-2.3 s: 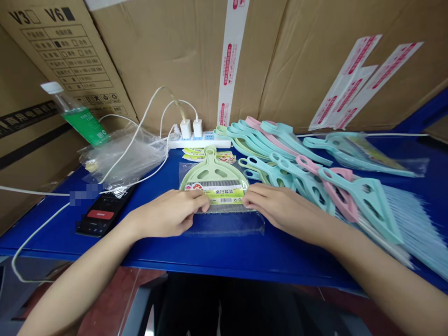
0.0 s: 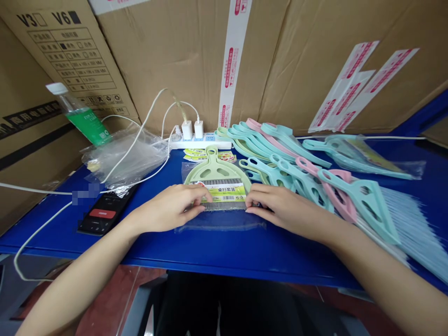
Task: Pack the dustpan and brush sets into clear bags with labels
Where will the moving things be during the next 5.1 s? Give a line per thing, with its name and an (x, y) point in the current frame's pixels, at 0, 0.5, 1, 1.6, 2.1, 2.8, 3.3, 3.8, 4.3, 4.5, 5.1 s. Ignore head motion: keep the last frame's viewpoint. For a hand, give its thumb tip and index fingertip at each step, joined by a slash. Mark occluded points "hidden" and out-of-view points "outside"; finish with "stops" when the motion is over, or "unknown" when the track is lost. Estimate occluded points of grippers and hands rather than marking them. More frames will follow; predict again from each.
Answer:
left hand: (205, 207)/(210, 210) (196, 210)/(202, 213) (194, 210)/(195, 215) (194, 209)/(194, 216) (193, 210)/(192, 216) (193, 209)/(191, 215) (196, 209)/(194, 214) (197, 207)/(197, 209) (197, 206)/(197, 209) (197, 205)/(196, 209) (197, 205)/(193, 212)
right hand: (246, 205)/(252, 214) (246, 206)/(252, 215) (247, 208)/(250, 217) (245, 210)/(250, 218) (243, 205)/(247, 216) (230, 212)/(232, 204) (229, 210)/(226, 199) (230, 206)/(225, 197) (231, 204)/(224, 195) (231, 204)/(224, 198) (231, 205)/(227, 202)

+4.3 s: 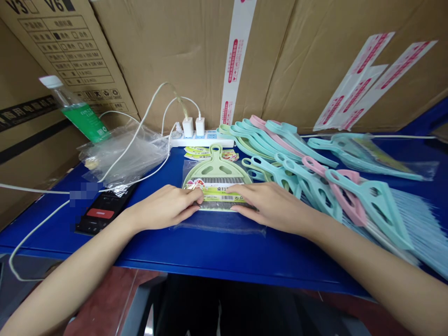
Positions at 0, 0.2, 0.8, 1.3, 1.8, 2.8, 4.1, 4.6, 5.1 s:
left hand: (198, 206)/(198, 210) (198, 205)/(198, 210) (199, 206)/(193, 213) (202, 211)/(193, 214) (202, 210)/(193, 213) (202, 209)/(193, 213) (200, 209)/(198, 215) (198, 209)/(196, 219) (196, 211)/(193, 220)
right hand: (233, 205)/(227, 196) (233, 205)/(226, 198) (234, 206)/(229, 203) (225, 209)/(230, 202) (220, 208)/(225, 200) (223, 208)/(226, 201) (233, 205)/(238, 216) (233, 206)/(239, 216) (227, 207)/(237, 215)

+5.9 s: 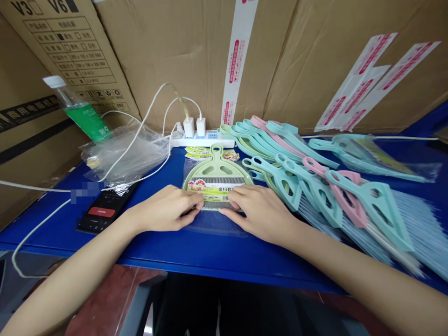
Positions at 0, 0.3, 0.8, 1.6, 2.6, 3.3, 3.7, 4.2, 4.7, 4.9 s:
left hand: (196, 211)/(194, 217) (196, 210)/(193, 218) (204, 234)/(196, 217) (182, 230)/(196, 218) (188, 220)/(190, 227) (196, 206)/(194, 214) (197, 205)/(197, 211) (200, 223)/(203, 216) (201, 209)/(203, 216) (201, 207)/(202, 214)
right hand: (221, 208)/(235, 212) (221, 207)/(236, 213) (236, 208)/(242, 216) (247, 200)/(241, 214) (244, 202)/(241, 214) (245, 202)/(241, 215) (233, 210)/(242, 217) (235, 208)/(242, 216) (233, 207)/(242, 217) (232, 208)/(242, 218)

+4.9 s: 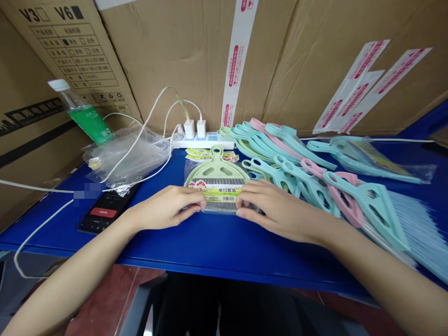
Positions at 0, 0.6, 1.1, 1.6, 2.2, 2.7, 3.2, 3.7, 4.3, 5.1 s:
left hand: (202, 207)/(202, 215) (201, 204)/(201, 211) (201, 209)/(198, 217) (200, 205)/(198, 214) (199, 203)/(196, 211) (198, 201)/(198, 206) (200, 197)/(194, 196) (195, 190)/(192, 194) (193, 191)/(192, 198) (192, 198)/(193, 202)
right hand: (232, 208)/(242, 218) (242, 211)/(243, 218) (243, 209)/(247, 219) (242, 206)/(248, 218) (242, 204)/(244, 214) (241, 203)/(230, 203) (244, 200)/(225, 196) (244, 198)/(223, 191) (247, 195)/(230, 194) (247, 201)/(234, 198)

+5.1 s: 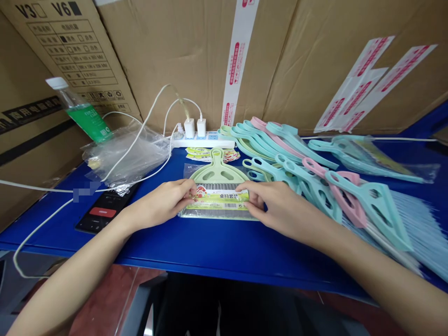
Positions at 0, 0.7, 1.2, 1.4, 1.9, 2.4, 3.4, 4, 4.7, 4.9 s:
left hand: (193, 198)/(194, 202) (185, 199)/(190, 201) (185, 199)/(211, 200) (187, 199)/(213, 205) (192, 202)/(213, 205) (193, 204)/(214, 204) (196, 203)/(212, 202) stops
right hand: (248, 201)/(235, 198) (254, 198)/(235, 195) (257, 200)/(237, 195) (256, 200)/(237, 196) (257, 199)/(239, 199) (235, 206)/(221, 209) (232, 207)/(218, 206) (230, 207)/(213, 204) (234, 200)/(224, 202) (236, 198)/(227, 199)

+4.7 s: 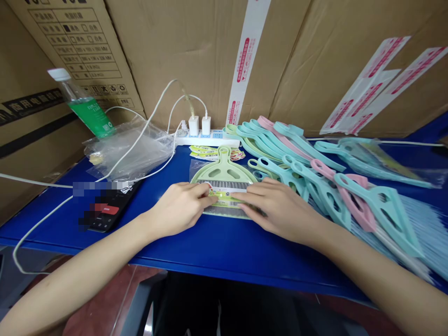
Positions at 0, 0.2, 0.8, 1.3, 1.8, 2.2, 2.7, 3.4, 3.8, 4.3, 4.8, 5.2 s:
left hand: (201, 201)/(214, 202) (201, 201)/(214, 202) (203, 203)/(217, 202) (199, 204)/(220, 199) (190, 198)/(208, 199) (191, 198)/(209, 199) (181, 196)/(199, 196) (176, 196)/(194, 195) (183, 195)/(196, 194) (187, 193)/(205, 189) (195, 196)/(213, 191) (199, 205)/(225, 193)
right hand: (240, 200)/(229, 202) (243, 198)/(233, 199) (238, 204)/(229, 205) (236, 206)/(223, 205) (245, 205)/(241, 212) (244, 204)/(250, 219) (254, 204)/(251, 213) (262, 203)/(261, 215) (256, 202)/(263, 216) (258, 195)/(268, 214) (256, 193)/(253, 204) (235, 209)/(226, 202)

